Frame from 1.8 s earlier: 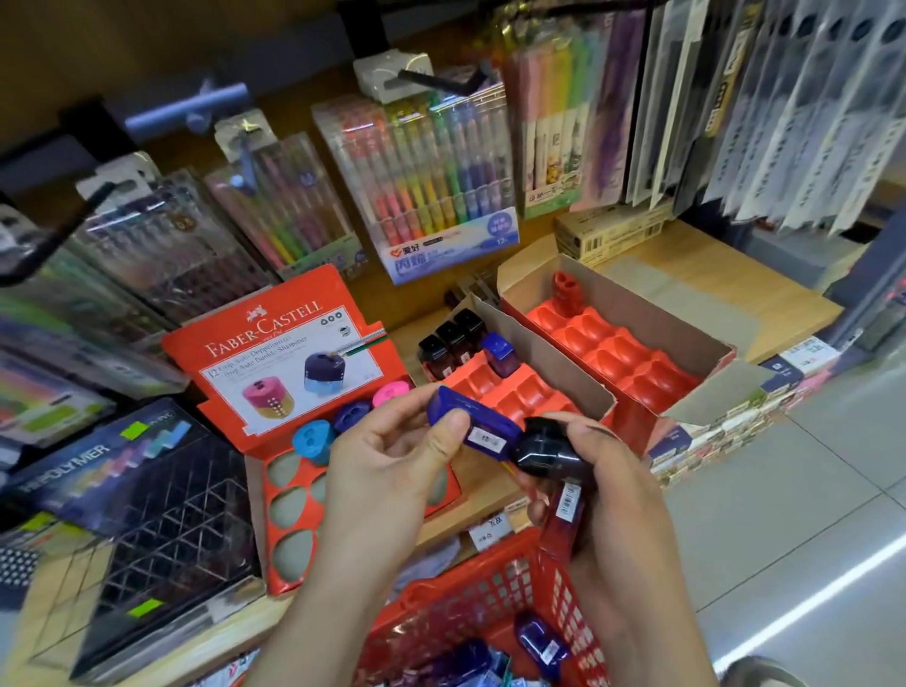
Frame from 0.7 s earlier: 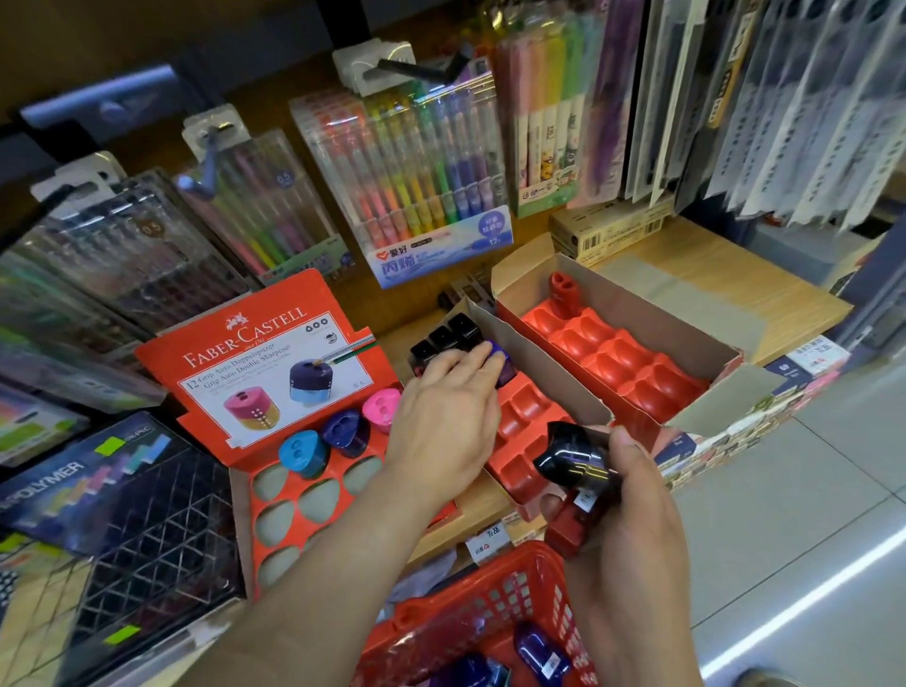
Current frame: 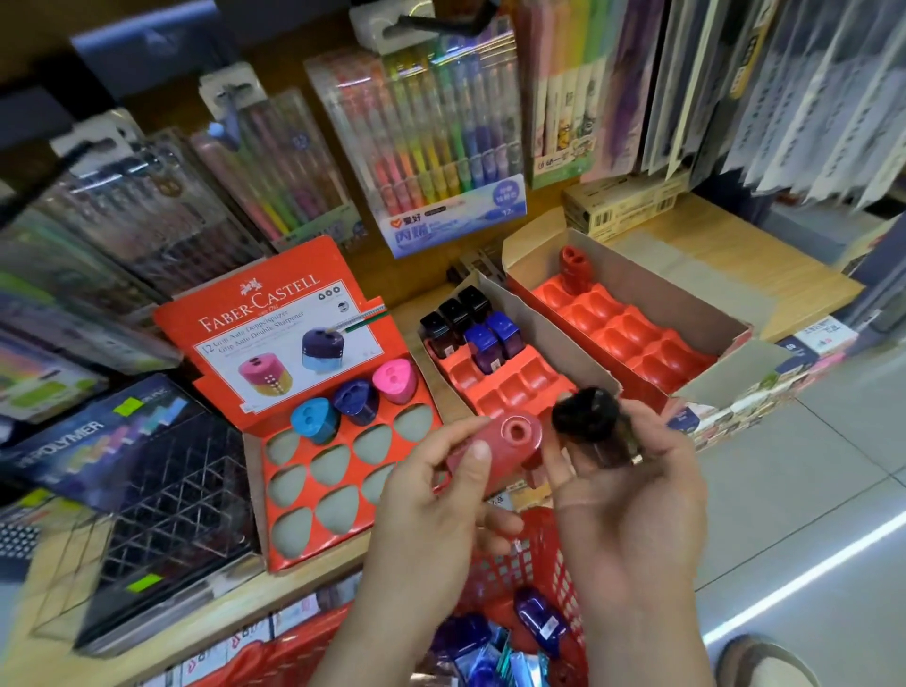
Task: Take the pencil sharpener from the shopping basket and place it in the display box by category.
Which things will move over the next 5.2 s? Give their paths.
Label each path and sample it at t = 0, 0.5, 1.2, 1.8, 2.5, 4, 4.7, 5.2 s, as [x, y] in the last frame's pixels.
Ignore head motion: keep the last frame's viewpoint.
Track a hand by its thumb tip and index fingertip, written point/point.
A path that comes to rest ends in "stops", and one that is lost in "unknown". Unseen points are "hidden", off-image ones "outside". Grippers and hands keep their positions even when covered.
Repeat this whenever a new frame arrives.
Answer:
red rectangular pencil sharpener: hidden [482, 426] [530, 368] stops
black oval pencil sharpener: hidden [551, 527] [596, 464] [608, 438] [518, 422] [600, 288] stops

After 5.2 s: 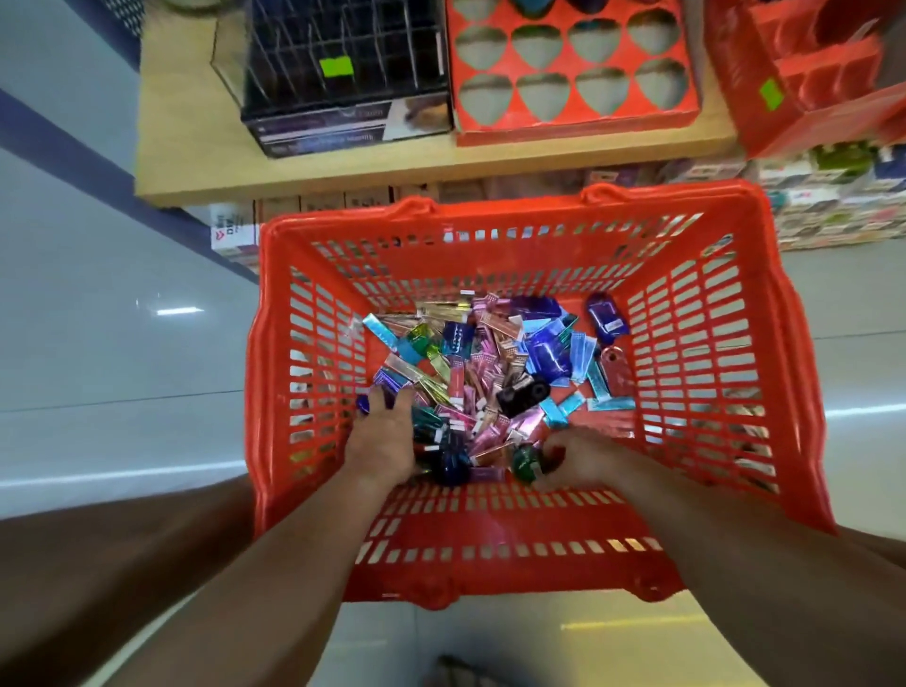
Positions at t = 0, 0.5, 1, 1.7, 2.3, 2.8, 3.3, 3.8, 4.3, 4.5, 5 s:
teal-capped green pencil sharpener: [416, 341] [416, 341] [420, 340] [480, 326] [520, 226] [534, 252] [656, 202] [576, 127] outside outside [543, 21]
teal-capped green pencil sharpener: [525, 462] [500, 458] [537, 398] [544, 344] [643, 363] [737, 435] outside [893, 386] [771, 149] [795, 105] [787, 104]
blue-purple oval pencil sharpener: [368, 404] hidden hidden [461, 355] [530, 346] [552, 323] [584, 289] [633, 238] [628, 131] [692, 69] [713, 67]
black rectangular pencil sharpener: [522, 395] [522, 395] [524, 382] [514, 346] [573, 280] [600, 326] [652, 295] [668, 257] [699, 139] hidden hidden
left hand: [414, 468]/[406, 393] [424, 473]/[435, 430] [439, 353]/[421, 324] [486, 310]/[479, 323] [557, 258]/[531, 177] [556, 303]/[638, 168] [678, 234]/[693, 172] [687, 76]/[623, 85] outside outside [567, 28]/outside
right hand: [531, 483]/[542, 457] [492, 453]/[508, 447] [515, 380]/[533, 374] [509, 338]/[508, 323] [603, 294]/[588, 211] [628, 283]/[591, 283] [746, 242]/[615, 193] [584, 300]/[602, 214] [575, 189]/[577, 153] [632, 130]/[636, 118] [668, 122]/[659, 112]

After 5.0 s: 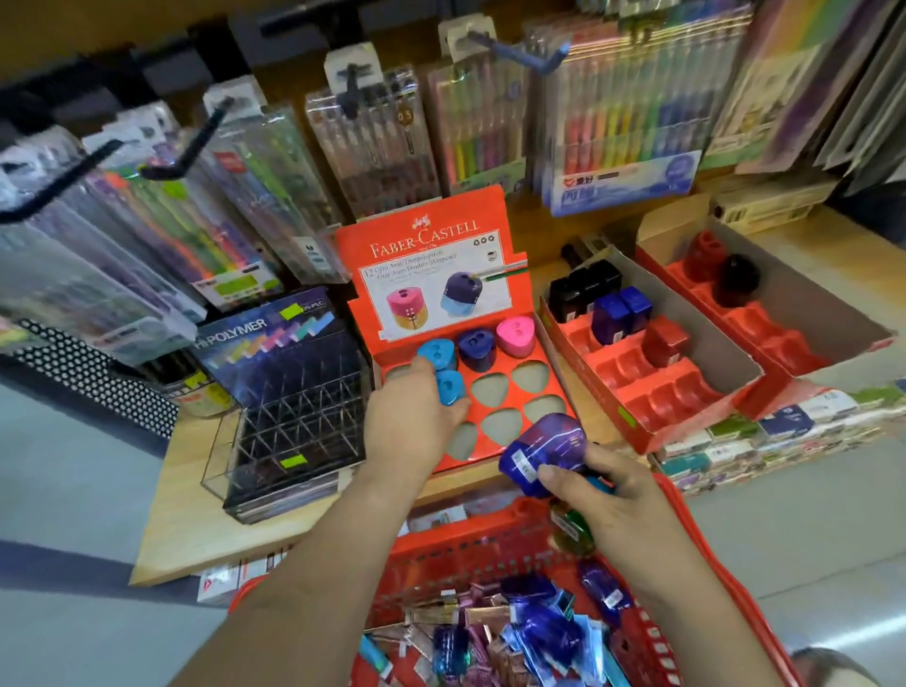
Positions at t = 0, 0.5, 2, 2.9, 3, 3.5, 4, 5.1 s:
teal-capped green pencil sharpener: [576, 520] [568, 510] [762, 366] [814, 434] [806, 437] [824, 440] [744, 436] [794, 406]
blue-purple oval pencil sharpener: [544, 453] [548, 435] [600, 286] [761, 286] [770, 288] [774, 304] stops
black rectangular pencil sharpener: hidden hidden [797, 304] [878, 368] [867, 371] [883, 360] [751, 346] [697, 377]
left hand: [464, 390]/[424, 364] [513, 382]/[520, 440] [631, 285]/[626, 265] [804, 303]/[776, 262] [812, 301]/[784, 261] [885, 272]/[839, 311] [759, 355]/[724, 322] [737, 374]/[718, 350]
right hand: [539, 474]/[530, 468] [548, 451]/[530, 440] [793, 294]/[815, 256] outside [900, 359]/outside outside [833, 347]/[807, 318] [866, 397]/[867, 387]

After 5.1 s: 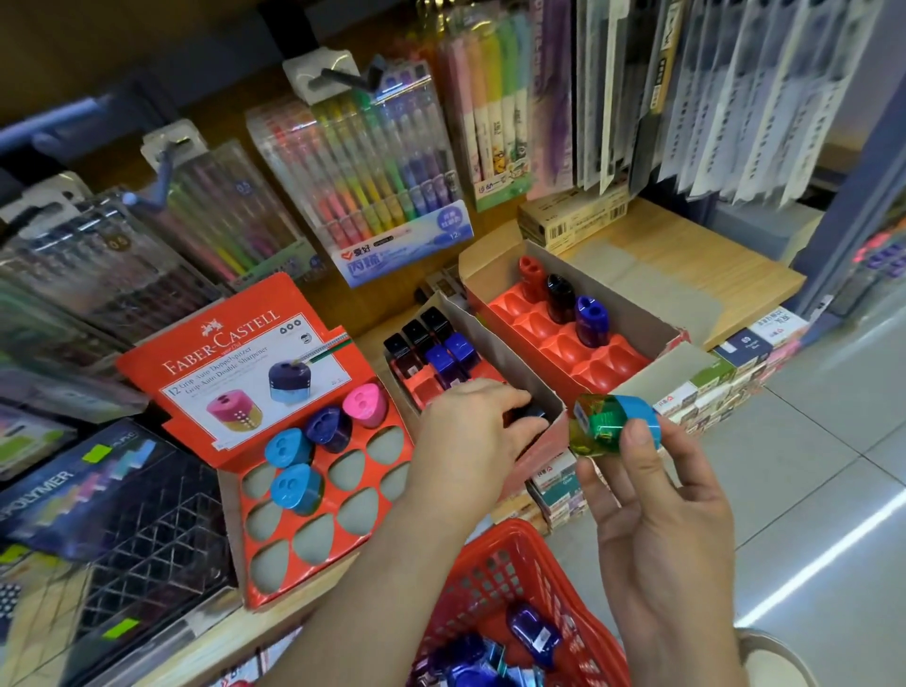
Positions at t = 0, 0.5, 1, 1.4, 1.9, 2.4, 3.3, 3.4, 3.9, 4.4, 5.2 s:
teal-capped green pencil sharpener: [616, 424] [533, 462] [321, 494] [250, 467] [259, 468] [251, 470] stops
left hand: [546, 411]/[531, 387] [575, 515]/[550, 411] [317, 529]/[287, 481] [249, 487]/[225, 444] [228, 485]/[239, 458] outside outside outside outside outside outside/[217, 663]
right hand: [627, 428]/[638, 410] [559, 492]/[549, 415] [393, 509]/[383, 489] [397, 552]/[375, 518] [404, 546]/[380, 509] [411, 653]/[408, 657] outside outside outside outside outside/[265, 675]

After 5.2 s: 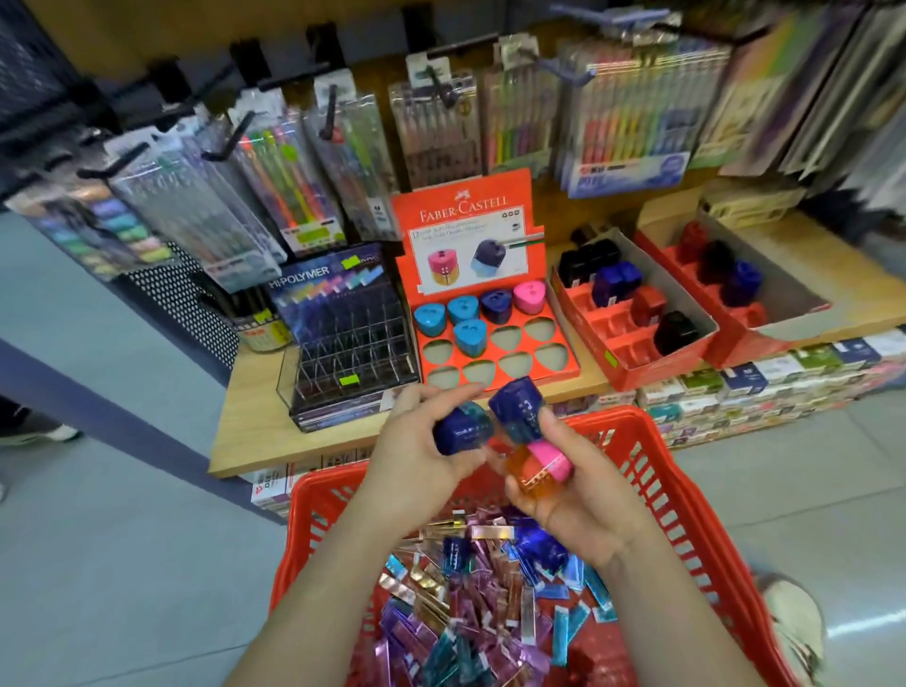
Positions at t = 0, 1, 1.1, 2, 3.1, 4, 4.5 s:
navy triangular pencil sharpener: [462, 429] [508, 327] stops
navy triangular pencil sharpener: [517, 409] [588, 342] [584, 344] [575, 346] [502, 288] [548, 340] [552, 344]
pink-capped orange pencil sharpener: [539, 466] [590, 391] [588, 395] [586, 397] [654, 309] [579, 373] [569, 357]
left hand: [489, 451]/[489, 381] [516, 346]/[505, 312] [517, 346]/[505, 312] [571, 354]/[570, 336] [509, 300]/[495, 267] [563, 354]/[553, 320] [574, 326]/[572, 320]
right hand: [529, 413]/[498, 408] [583, 373]/[561, 357] [579, 376]/[559, 361] [575, 378]/[563, 360] [647, 324]/[661, 284] [566, 393]/[583, 363] [556, 382]/[571, 342]

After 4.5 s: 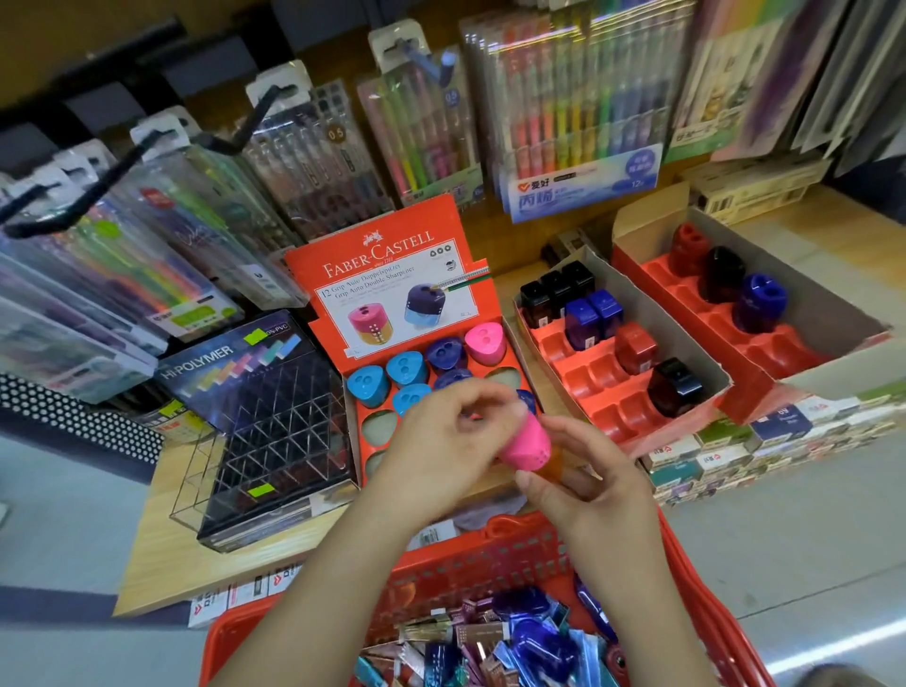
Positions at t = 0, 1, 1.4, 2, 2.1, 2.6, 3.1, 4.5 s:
pink-capped orange pencil sharpener: [528, 445] [495, 364] [499, 371] stops
navy triangular pencil sharpener: [442, 660] [442, 660] [442, 660] [442, 660] [442, 660] [439, 668] [438, 657] [472, 427]
blue-purple oval pencil sharpener: [544, 644] [544, 644] [544, 644] [544, 644] [544, 644] [534, 658] [509, 659] [592, 470]
left hand: [527, 407]/[526, 395] [513, 382]/[500, 354] [478, 382]/[488, 368] outside outside/[420, 663] outside/[432, 651] outside/[461, 624] [485, 442]/[472, 397]
right hand: [513, 483]/[529, 425] [524, 475]/[506, 412] [557, 474]/[528, 432] outside/[556, 630] outside/[549, 627] [528, 672]/[543, 657] [458, 672]/[459, 628] [577, 484]/[589, 456]

